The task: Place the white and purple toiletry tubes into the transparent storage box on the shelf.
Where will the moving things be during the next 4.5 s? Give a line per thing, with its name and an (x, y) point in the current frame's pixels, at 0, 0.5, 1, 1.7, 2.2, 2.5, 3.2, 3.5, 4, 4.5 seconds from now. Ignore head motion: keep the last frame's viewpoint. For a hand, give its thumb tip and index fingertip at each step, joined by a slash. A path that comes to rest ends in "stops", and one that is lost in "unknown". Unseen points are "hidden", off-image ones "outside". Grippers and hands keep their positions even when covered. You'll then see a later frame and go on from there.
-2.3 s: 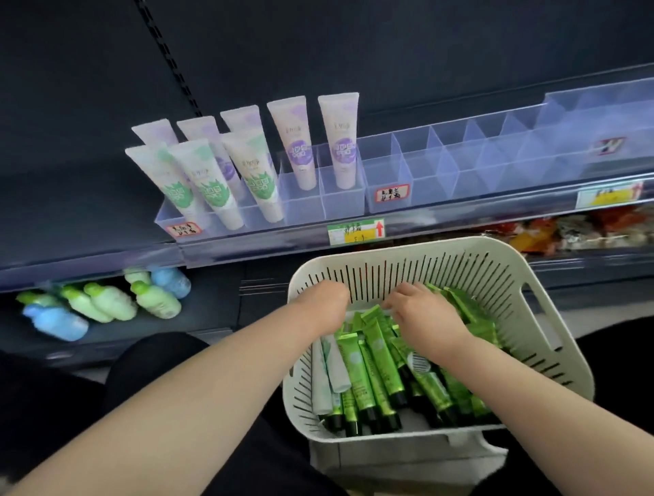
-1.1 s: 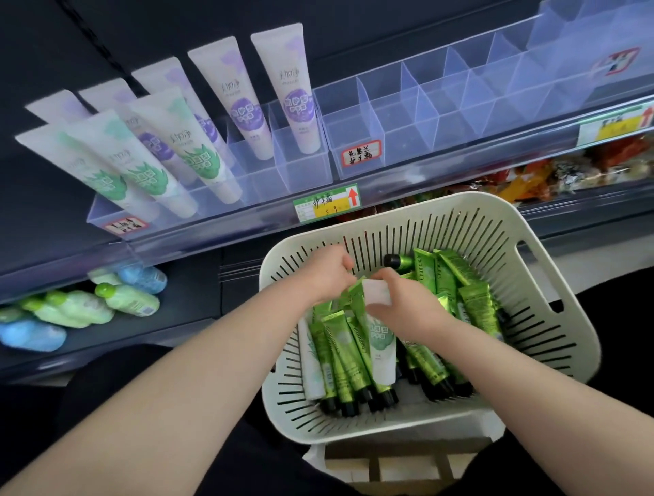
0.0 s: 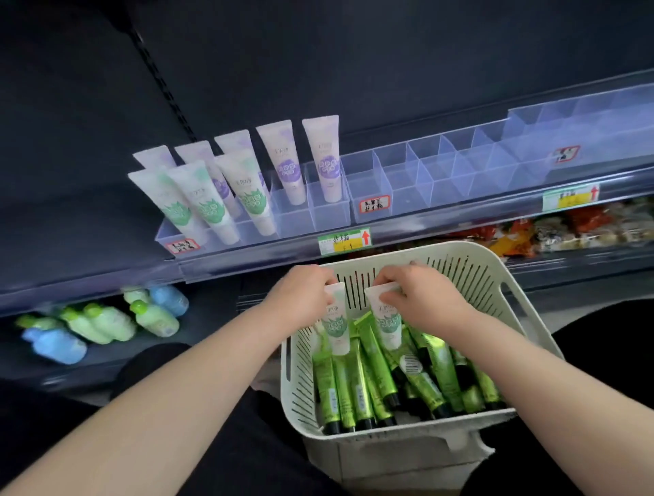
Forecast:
white tube with green leaf label: (386, 317) (344, 171) (325, 168) (325, 176) (325, 172) (325, 172) (325, 172) (318, 167) (277, 172) (258, 178)
white tube with green leaf label: (336, 319) (286, 163) (286, 185) (285, 187) (279, 181) (279, 181) (279, 181) (272, 180) (233, 188) (215, 190)
clear divided storage box: (255, 218) (255, 218) (255, 218) (255, 218) (255, 218) (252, 220) (250, 214) (246, 214) (216, 223) (200, 224)
left hand: (331, 294)/(334, 287) (258, 127)/(267, 123) (255, 158)/(273, 150) (260, 144)/(276, 109) (244, 225)/(268, 196) (239, 261)/(248, 220) (235, 253)/(242, 214) (233, 250)/(238, 213) (197, 260)/(201, 224) (187, 268)/(185, 228)
right hand: (383, 293)/(374, 285) (349, 129)/(338, 120) (325, 135)/(314, 116) (330, 148)/(314, 111) (348, 222)/(325, 191) (350, 227)/(327, 197) (329, 226)/(305, 191) (325, 232)/(302, 192) (289, 239)/(264, 199) (245, 241)/(250, 207)

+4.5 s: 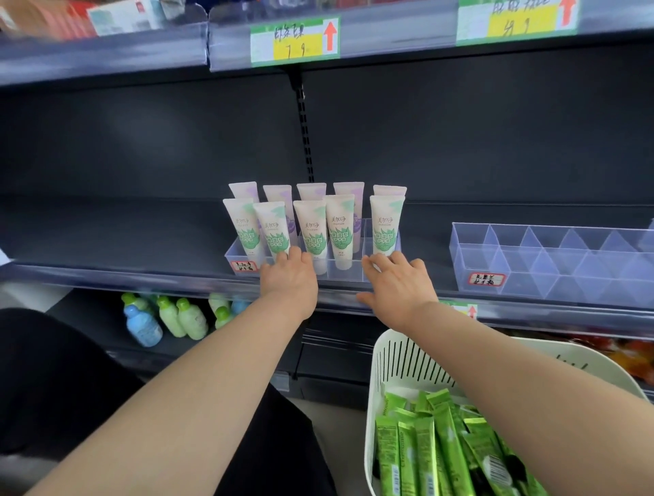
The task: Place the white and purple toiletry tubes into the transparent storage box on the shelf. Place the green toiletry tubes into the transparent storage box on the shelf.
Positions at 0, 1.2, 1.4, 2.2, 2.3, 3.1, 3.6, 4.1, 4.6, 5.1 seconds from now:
clear divided storage box: (315, 258) (301, 257) stops
clear divided storage box: (557, 264) (503, 261) (501, 262) (489, 264) stops
green tube with black cap: hidden hidden hidden outside outside outside (530, 444) (580, 248) (587, 197) (565, 212)
green tube with black cap: hidden hidden hidden (558, 494) (558, 494) (567, 453) (575, 433) outside (650, 201) (608, 200)
left hand: (295, 295)/(301, 259) (414, 288)/(429, 274) (410, 290)/(426, 274) (460, 354)/(475, 352) (448, 378)/(461, 379) (454, 452)/(489, 422) (498, 405)/(501, 412) (517, 211)/(539, 217) (571, 163)/(581, 170) (565, 184)/(573, 164)
right hand: (356, 286)/(365, 254) (496, 293)/(496, 256) (488, 292)/(491, 255) (525, 365)/(504, 334) (535, 399)/(505, 372) (556, 405)/(549, 406) (565, 386)/(556, 385) outside outside (647, 155)/(628, 157)

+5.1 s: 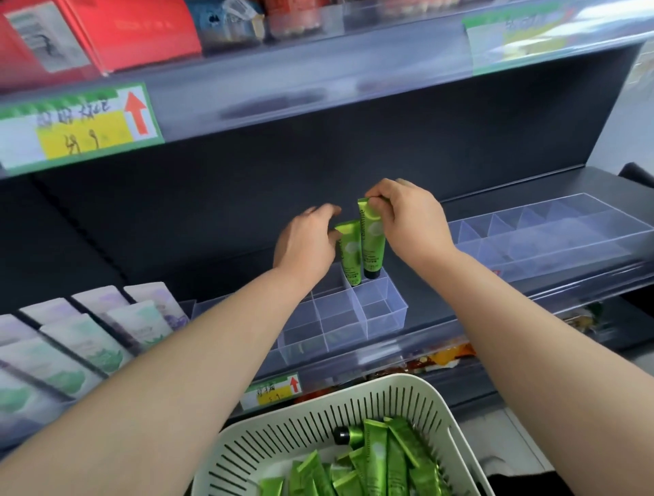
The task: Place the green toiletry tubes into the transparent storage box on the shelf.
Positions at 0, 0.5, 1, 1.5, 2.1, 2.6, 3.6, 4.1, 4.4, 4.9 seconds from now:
green tube with black cap: (372, 237) (369, 258) stops
green tube with black cap: hidden hidden hidden outside outside outside (307, 267) (316, 261) (310, 264) (310, 264)
green tube with black cap: hidden hidden hidden hidden outside outside (370, 279) (345, 263) (327, 257) (334, 272)
left hand: (336, 228)/(339, 205) (329, 233)/(336, 208) (324, 360)/(339, 341) (313, 484)/(320, 456) outside/(315, 462) (317, 487)/(318, 490) (272, 237)/(286, 230) (300, 235)/(318, 220) (281, 244)/(286, 223) (281, 267)/(289, 252)
right hand: (380, 196)/(371, 197) (371, 217)/(367, 214) (382, 368)/(378, 364) (371, 458)/(370, 424) outside/(355, 440) (365, 492)/(366, 473) (371, 252)/(360, 243) (343, 227)/(331, 221) (328, 223)/(311, 222) (334, 241)/(313, 229)

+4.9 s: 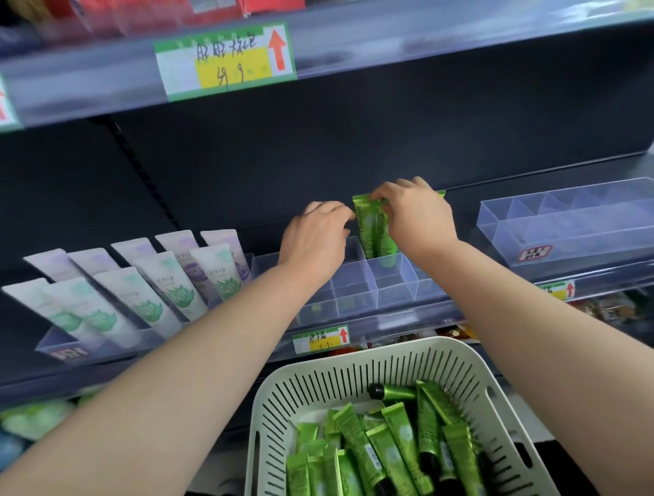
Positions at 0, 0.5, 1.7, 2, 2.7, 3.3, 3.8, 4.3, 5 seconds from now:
green tube with black cap: hidden (396, 475) (396, 475) (405, 488) outside outside (365, 399) (337, 236) (331, 232)
green tube with black cap: hidden (407, 463) (418, 463) (418, 421) (441, 418) (441, 421) (417, 395) (404, 268) (374, 230)
left hand: (343, 223)/(350, 211) (336, 308)/(351, 298) (349, 442)/(369, 429) (365, 445)/(376, 426) (388, 446)/(392, 421) (397, 451)/(382, 433) (348, 369)/(352, 363) (310, 201)/(327, 192) (310, 206)/(321, 181)
right hand: (395, 202)/(374, 190) (409, 342)/(389, 326) (403, 423)/(401, 411) (416, 395)/(412, 386) (440, 388)/(430, 381) (434, 393)/(425, 384) (419, 363)/(409, 350) (412, 229)/(401, 222) (378, 188)/(366, 185)

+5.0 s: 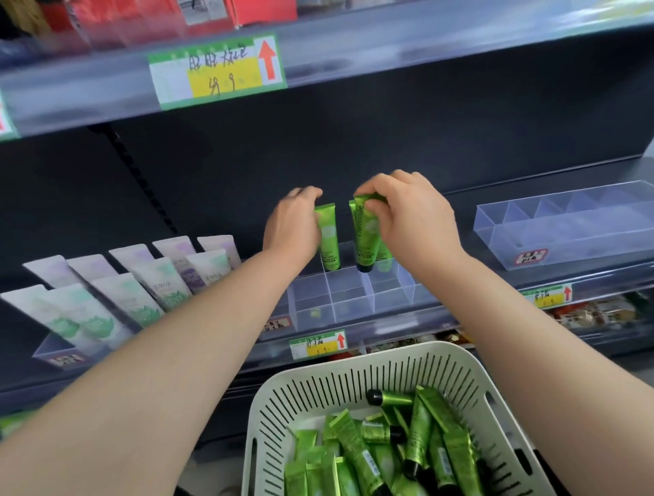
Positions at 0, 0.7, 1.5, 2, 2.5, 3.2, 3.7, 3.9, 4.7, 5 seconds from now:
green tube with black cap: (369, 235) (347, 244) stops
green tube with black cap: hidden hidden outside outside outside outside outside (333, 491) (307, 262) (297, 236)
green tube with black cap: hidden hidden (357, 462) (357, 462) (351, 450) (366, 434) (375, 445) (378, 443) (371, 277) (351, 252)
left hand: (306, 212)/(317, 186) (300, 244)/(314, 221) (337, 341)/(356, 325) (318, 444)/(327, 429) (314, 443)/(317, 434) (345, 453)/(335, 454) (331, 461)/(327, 448) (336, 439)/(336, 434) (280, 213)/(292, 204) (283, 191)/(294, 185)
right hand: (373, 193)/(361, 190) (352, 216)/(335, 206) (399, 358)/(382, 342) (385, 450)/(363, 431) (360, 448)/(362, 422) (368, 447)/(381, 417) (359, 430)/(381, 441) (367, 429)/(376, 399) (370, 248)/(365, 231) (354, 224)/(348, 211)

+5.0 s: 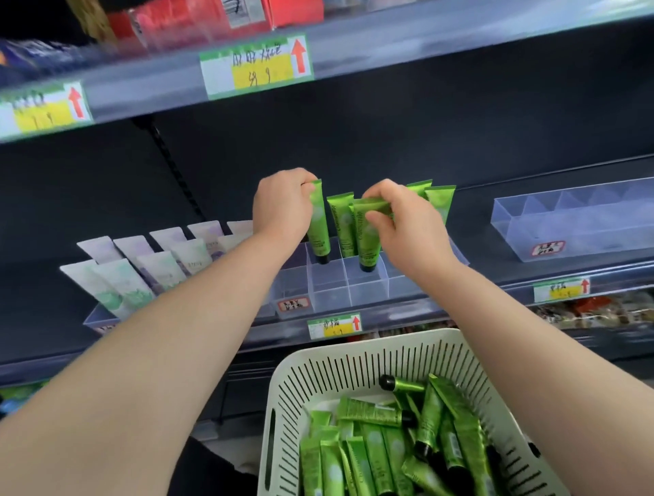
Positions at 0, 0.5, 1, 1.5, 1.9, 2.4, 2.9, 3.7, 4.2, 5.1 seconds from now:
green tube with black cap: (318, 221) (314, 231) stops
green tube with black cap: (368, 235) (355, 233) (326, 219) (327, 237) (328, 238) (328, 238) (328, 238) (328, 238) (328, 238) hidden
green tube with black cap: hidden hidden hidden hidden hidden hidden (354, 492) (362, 488) (349, 416) (278, 227)
green tube with black cap: hidden hidden hidden hidden hidden hidden hidden (403, 437) (394, 408) (322, 241)
left hand: (305, 179)/(315, 174) (304, 202)/(314, 199) (281, 229)/(301, 220) (283, 245)/(301, 235) (315, 296)/(338, 289) (334, 420)/(342, 411) (325, 430)/(337, 403) (343, 447)/(350, 438) (340, 378)/(346, 380) (267, 189)/(276, 192)
right hand: (370, 208)/(365, 197) (355, 206)/(350, 196) (324, 192)/(319, 179) (335, 212)/(320, 201) (379, 302)/(357, 289) (400, 428)/(374, 411) (362, 451)/(352, 427) (395, 402)/(389, 396) (389, 379)/(380, 371) (321, 205)/(314, 200)

